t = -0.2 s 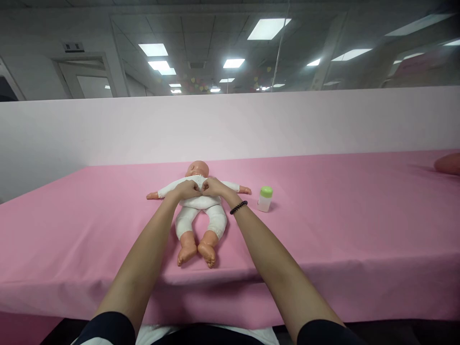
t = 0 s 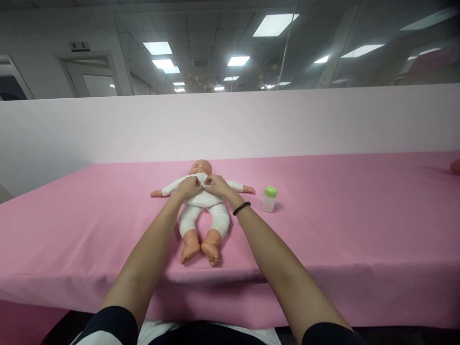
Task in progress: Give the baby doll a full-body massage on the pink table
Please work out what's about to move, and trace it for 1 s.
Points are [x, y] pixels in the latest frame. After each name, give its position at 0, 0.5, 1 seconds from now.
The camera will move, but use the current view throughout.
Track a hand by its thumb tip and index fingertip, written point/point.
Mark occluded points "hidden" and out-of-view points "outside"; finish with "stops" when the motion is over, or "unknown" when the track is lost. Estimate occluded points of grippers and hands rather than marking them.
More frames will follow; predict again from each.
left hand: [202, 187]/[199, 187] [200, 183]/[198, 180] [200, 179]/[196, 175]

